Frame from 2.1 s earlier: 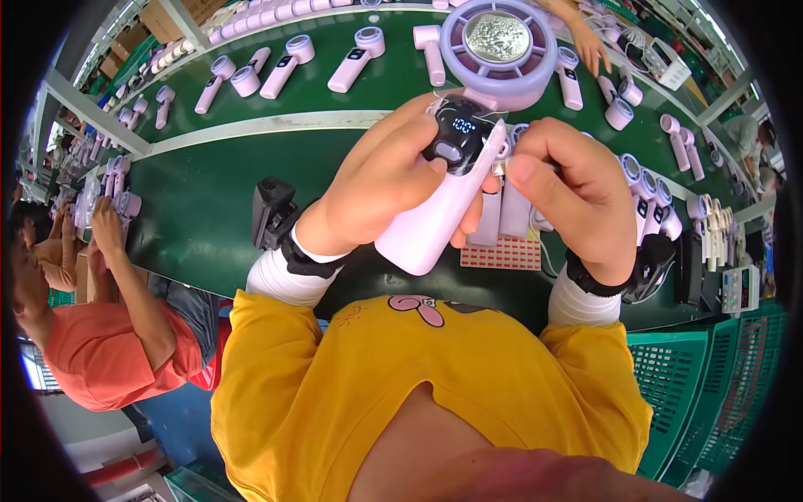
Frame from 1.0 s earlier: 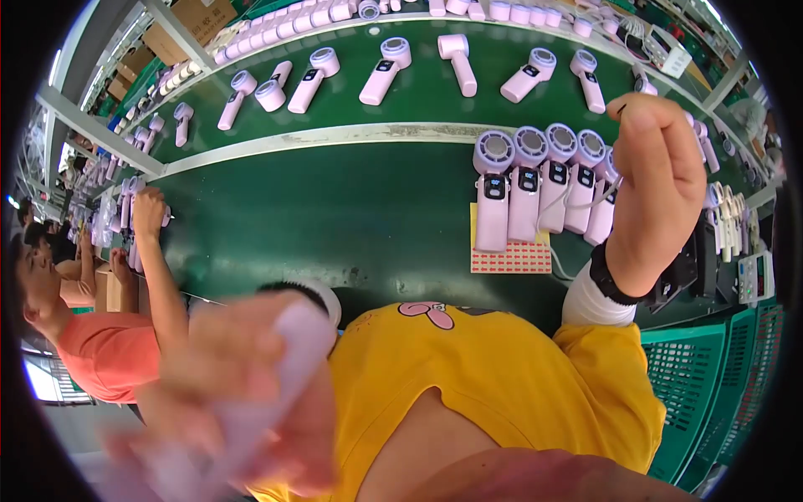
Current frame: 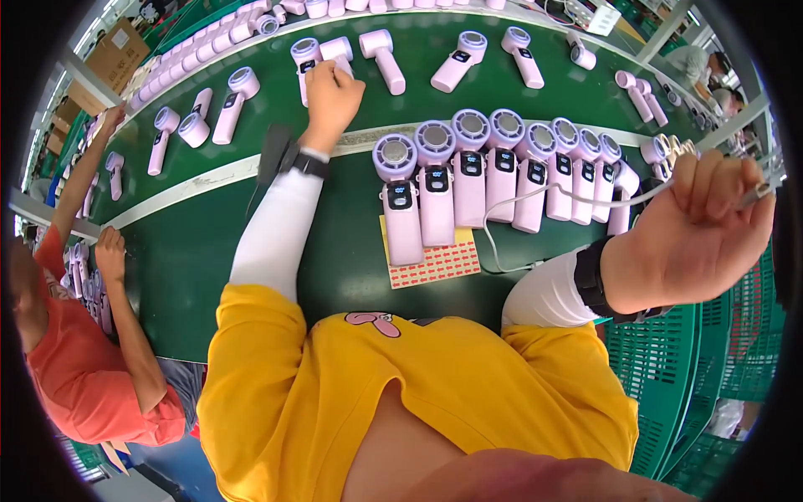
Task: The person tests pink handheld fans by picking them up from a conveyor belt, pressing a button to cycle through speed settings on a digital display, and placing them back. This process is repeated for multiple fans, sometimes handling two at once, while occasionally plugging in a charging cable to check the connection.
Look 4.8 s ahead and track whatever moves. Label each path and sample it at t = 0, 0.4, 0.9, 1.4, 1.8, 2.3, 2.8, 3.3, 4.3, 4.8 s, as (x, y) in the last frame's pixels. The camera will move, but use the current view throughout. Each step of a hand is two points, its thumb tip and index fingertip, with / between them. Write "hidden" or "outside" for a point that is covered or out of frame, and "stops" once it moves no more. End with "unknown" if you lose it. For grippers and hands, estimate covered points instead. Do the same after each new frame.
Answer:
pink handheld fan: (339, 65) (346, 67) (356, 69) stops
pink handheld fan: (458, 61) (470, 56) (480, 71) (349, 99) (243, 292) (283, 269) (285, 262) (287, 257) (135, 271) (136, 274)
pink handheld fan: (522, 56) (522, 56) (533, 70) outside (385, 188) (403, 204) (404, 203) (400, 208) (377, 222) (383, 220)
white charging cable: (558, 191) (557, 124) (530, 168) (510, 144) (448, 253) (463, 248) (466, 248) (462, 249) (459, 227) (462, 232)
left hand: (350, 77)/(336, 67) (457, 74)/(448, 70) (487, 95)/(478, 95) (377, 90)/(383, 68) (311, 258)/(291, 191) (333, 274)/(310, 206) unknown
right hand: (765, 206)/(750, 175) outside/(607, 7) (519, 72)/(532, 77) outside (368, 217)/(344, 197) (380, 236)/(367, 201) (382, 236)/(369, 198) (375, 240)/(367, 205) (365, 251)/(349, 218) (365, 253)/(355, 214)

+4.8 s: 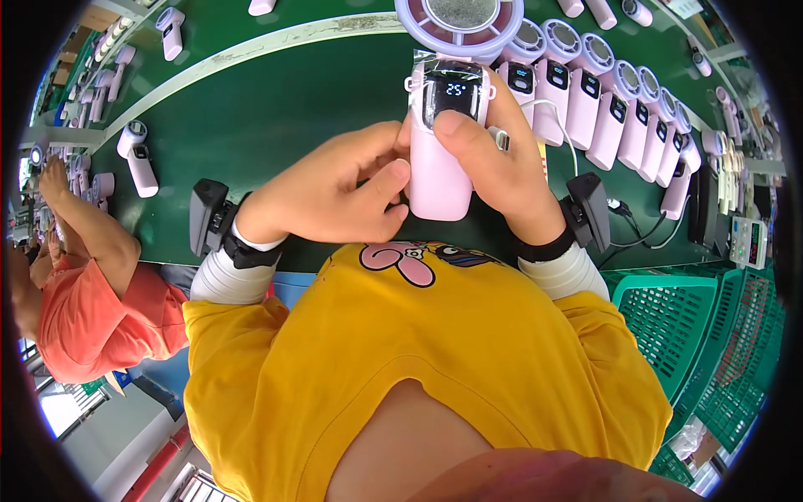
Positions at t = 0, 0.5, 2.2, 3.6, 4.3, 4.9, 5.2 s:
pink handheld fan: (450, 100) (446, 105) (417, 67) (405, 76) stops
pink handheld fan: outside outside outside (670, 33) (645, 22) (690, 53) (743, 95)
white charging cable: (562, 128) (561, 127) hidden (629, 121) (617, 142) (633, 143) (655, 141)
left hand: (402, 172)/(425, 151) (423, 195)/(437, 175) (413, 117)/(396, 140) (361, 87)/(359, 113) (318, 83)/(329, 95) (327, 95)/(332, 98) (326, 88)/(331, 91)

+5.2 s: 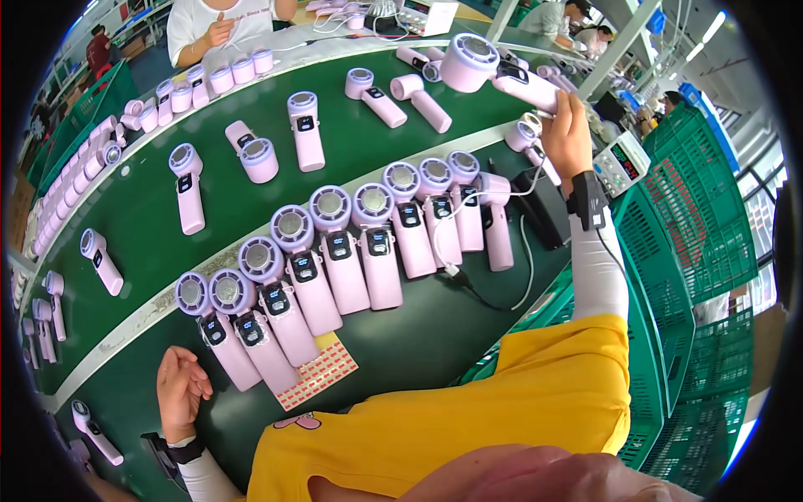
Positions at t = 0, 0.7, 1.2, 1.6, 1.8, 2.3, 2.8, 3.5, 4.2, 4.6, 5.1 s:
pink handheld fan: (507, 75) (464, 87) hidden hidden hidden (469, 91) hidden hidden hidden hidden hidden
pink handheld fan: (375, 97) (375, 97) (393, 88) (361, 111) (366, 110) (376, 111) (169, 130) (171, 389) (201, 413) (203, 402) (204, 404)
pink handheld fan: (305, 129) (305, 129) (305, 129) (305, 129) (305, 129) (333, 129) (86, 370) (160, 451) (181, 420) (186, 416) (192, 410)
white charging cable: (462, 201) (468, 207) (466, 221) (463, 239) (464, 228) (431, 217) (348, 192) (313, 289) (289, 380) hidden hidden
left hand: (184, 358)/(188, 358) (173, 353)/(182, 356) (179, 357)/(185, 352) (190, 364)/(193, 349) (193, 364)/(197, 350) (197, 363)/(202, 355) (175, 348)/(148, 331) (183, 419)/(172, 379) (199, 417)/(191, 377) (217, 417)/(197, 373) (216, 418)/(192, 374)
right hand: (546, 113)/(556, 90) (478, 111)/(483, 111) (402, 111)/(412, 94) (359, 126)/(366, 110) (346, 121)/(368, 109) (360, 130)/(385, 118) (222, 107)/(246, 103) (215, 376)/(209, 349) (218, 385)/(209, 351) (241, 375)/(216, 339) (232, 381)/(217, 344)

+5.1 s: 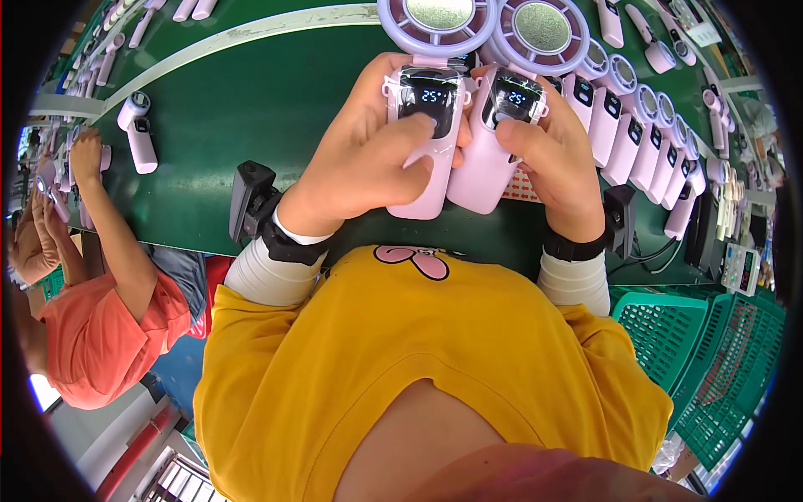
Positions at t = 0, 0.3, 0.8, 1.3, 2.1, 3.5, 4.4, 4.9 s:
pink handheld fan: (511, 102) (514, 103) (515, 104) (513, 105) (507, 104) (507, 107) (360, 70) (360, 70)
pink handheld fan: (427, 104) (423, 100) (434, 117) (433, 92) (425, 96) (425, 97) (326, 87) (307, 79)
white charging cable: hidden hidden hidden hidden hidden hidden (637, 229) (632, 145)
left hand: (428, 141)/(447, 74) (419, 111)/(445, 78) (432, 98)/(448, 59) (427, 129)/(442, 59) (428, 139)/(428, 47) (424, 138)/(420, 46) (325, 80)/(307, 64) (273, 77)/(276, 72)
right hand: (510, 116)/(485, 76) (524, 105)/(497, 71) (508, 123)/(491, 71) (508, 121)/(489, 78) (492, 125)/(484, 77) (499, 124)/(479, 78) (427, 21)/(454, 31) (698, 71)/(708, 81)

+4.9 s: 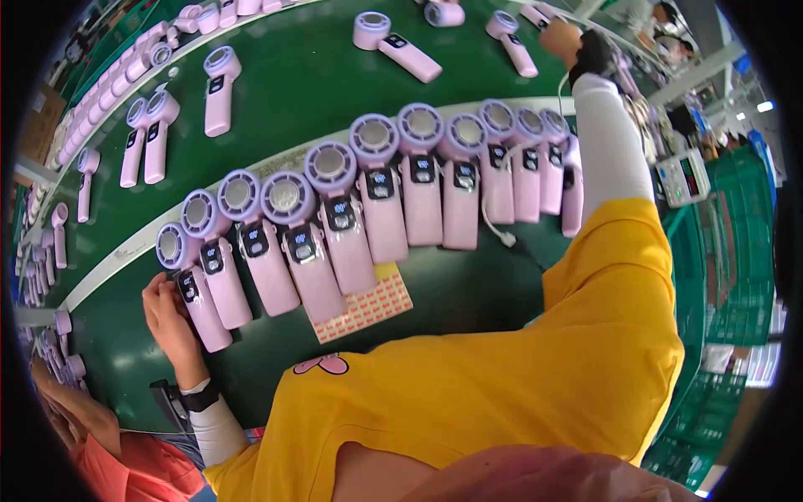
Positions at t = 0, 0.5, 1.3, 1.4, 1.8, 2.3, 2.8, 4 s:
pink handheld fan: (512, 43) (509, 50) (433, 30) (294, 70) (132, 359) (145, 385) (138, 361) (97, 377)
pink handheld fan: (134, 141) (134, 141) (134, 141) (134, 141) (134, 141) (134, 141) (134, 141) (214, 92)
pink handheld fan: (157, 134) (157, 134) (157, 134) (157, 134) (157, 134) (157, 134) (157, 134) (256, 82)
white charging cable: (508, 157) (513, 164) (499, 166) (433, 207) (221, 338) (234, 314) (231, 336) (485, 184)
left hand: (166, 285)/(167, 276) (158, 291)/(165, 286) (142, 330)/(143, 317) (165, 337)/(163, 311) (167, 348)/(133, 296) (179, 376)/(142, 329) (153, 360)/(141, 330) (277, 91)/(259, 84)
right hand: (540, 37)/(555, 38) (499, 61)/(515, 61) (461, 47)/(456, 27) (366, 111)/(366, 29) (229, 354)/(178, 307) (237, 339)/(226, 298) (242, 358)/(217, 319) (769, 255)/(749, 142)

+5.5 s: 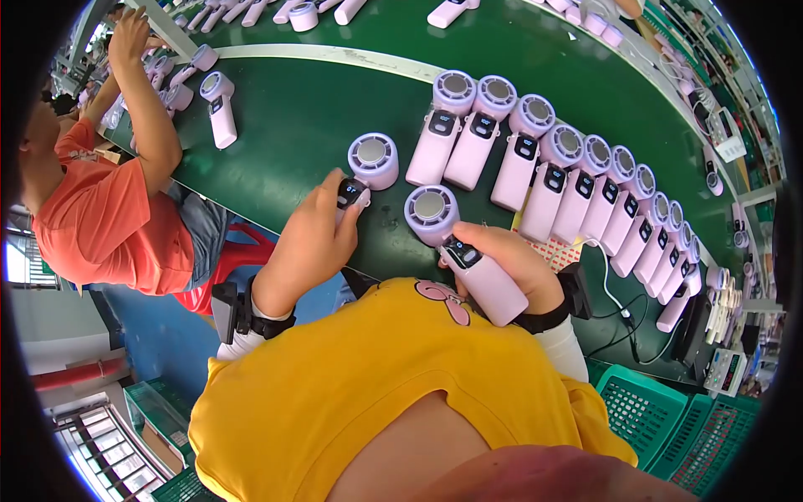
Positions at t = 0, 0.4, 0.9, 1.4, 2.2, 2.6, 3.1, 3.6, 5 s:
pink handheld fan: (351, 197) (348, 197) (474, 154) (488, 160) (480, 165) (478, 169) (472, 170) (398, 109) (507, 115)
pink handheld fan: (464, 254) (463, 238) (538, 168) (540, 181) (535, 184) (535, 186) (531, 187) (537, 192) (661, 209)
white charging cable: (605, 266) (600, 263) (592, 257) (593, 249) (590, 246) (591, 247) (591, 248) (595, 253) hidden
left hand: (351, 213)/(346, 171) (353, 212)/(347, 180) (468, 206)/(490, 159) (461, 202)/(477, 143) (456, 201)/(477, 135) (454, 204)/(472, 130) (456, 217)/(475, 143) (403, 103)/(390, 99) (570, 245)/(604, 164)
right hand: (469, 224)/(453, 254) (480, 222)/(458, 244) (528, 191)/(523, 154) (516, 208)/(516, 166) (516, 213)/(517, 166) (514, 214)/(517, 167) (514, 217)/(516, 172) (513, 219)/(509, 175) (733, 201)/(709, 138)

